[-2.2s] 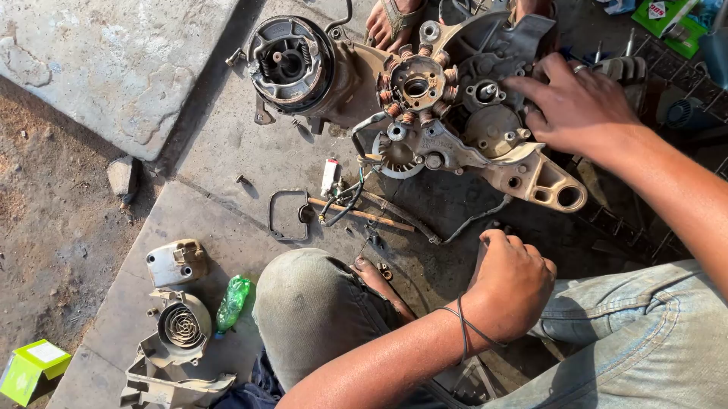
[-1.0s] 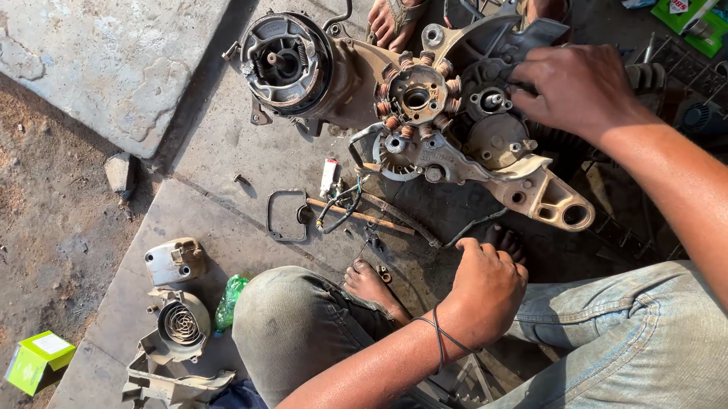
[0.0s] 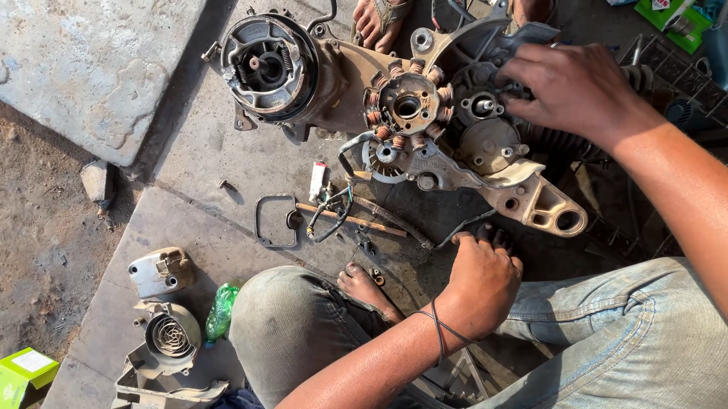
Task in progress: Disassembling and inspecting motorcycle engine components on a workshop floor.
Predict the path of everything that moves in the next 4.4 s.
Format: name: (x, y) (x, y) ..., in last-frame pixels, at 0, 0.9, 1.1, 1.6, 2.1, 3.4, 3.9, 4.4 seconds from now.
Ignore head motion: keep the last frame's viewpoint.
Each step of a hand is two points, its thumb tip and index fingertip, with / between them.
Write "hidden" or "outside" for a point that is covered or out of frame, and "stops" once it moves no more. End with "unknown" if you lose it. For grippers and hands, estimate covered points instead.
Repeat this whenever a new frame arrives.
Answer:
left hand: (497, 291)/(499, 266) (495, 281)/(498, 264) (495, 283)/(498, 267) (497, 289)/(498, 265) (496, 277)/(495, 258) stops
right hand: (508, 103)/(512, 78) (509, 105)/(514, 79) (511, 105)/(514, 84) (479, 95)/(463, 74) (443, 102)/(439, 70) (491, 84)/(485, 65) (490, 81)/(482, 64) (496, 82)/(483, 59)

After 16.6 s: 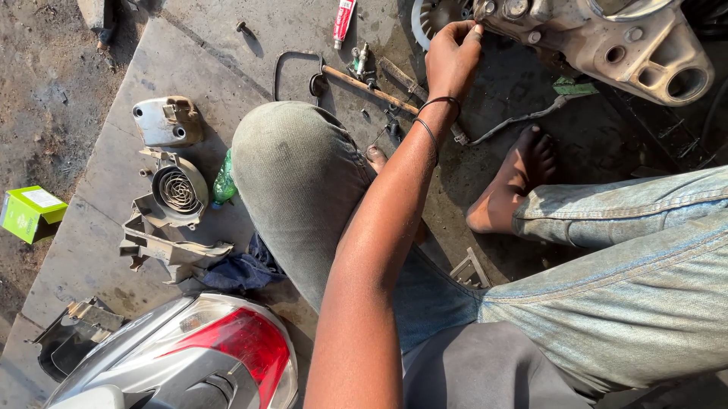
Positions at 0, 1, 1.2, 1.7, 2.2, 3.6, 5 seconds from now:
left hand: (478, 24)/(475, 24) (473, 29)/(474, 32) (473, 31)/(474, 35) (467, 42)/(466, 49) (476, 56)/(484, 51) (546, 91)/(559, 78) (554, 74)/(563, 71)

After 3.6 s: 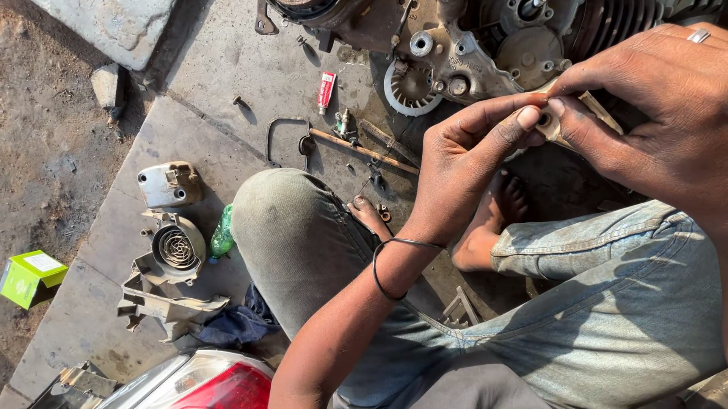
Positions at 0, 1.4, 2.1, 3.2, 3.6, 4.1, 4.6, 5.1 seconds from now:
small thin wire piece: (544, 98) (552, 89) (555, 86) (558, 94) (556, 85) (557, 89) (550, 96) (546, 97)
left hand: (522, 122)/(534, 108) (528, 106)/(537, 101) (517, 104)/(527, 96) (536, 114)/(538, 112) (519, 104)/(523, 103) (527, 106)/(541, 100) (538, 112)/(539, 106) (530, 114)/(533, 112)
right hand: (548, 107)/(553, 89) (563, 108)/(573, 79) (584, 100)/(587, 74) (570, 105)/(582, 75) (588, 99)/(596, 74) (566, 105)/(577, 75) (561, 111)/(566, 83) (562, 114)/(566, 85)

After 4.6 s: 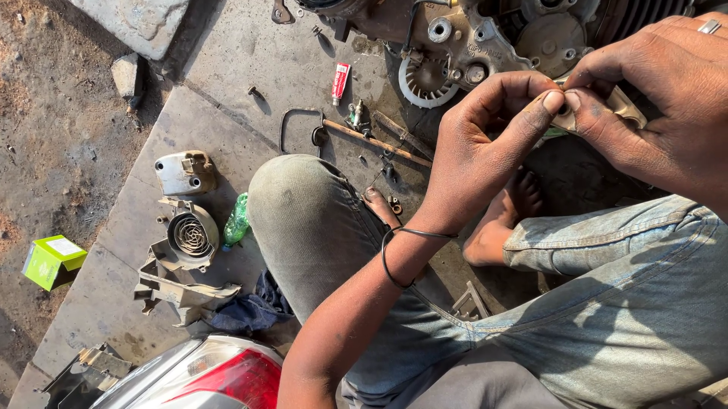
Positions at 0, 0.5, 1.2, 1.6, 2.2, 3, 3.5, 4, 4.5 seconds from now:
left hand: (549, 106)/(550, 101) (541, 108)/(545, 107) (540, 105)/(547, 102) (539, 103)/(548, 97) (536, 104)/(541, 101) (533, 99)/(539, 94) (539, 103)/(544, 97) (531, 99)/(540, 98) (538, 104)/(546, 98)
right hand: (572, 106)/(578, 77) (573, 109)/(578, 79) (568, 109)/(572, 84) (564, 106)/(571, 83) (551, 109)/(562, 87) (566, 102)/(570, 70) (555, 104)/(563, 82) (579, 108)/(586, 74) (553, 107)/(558, 83)

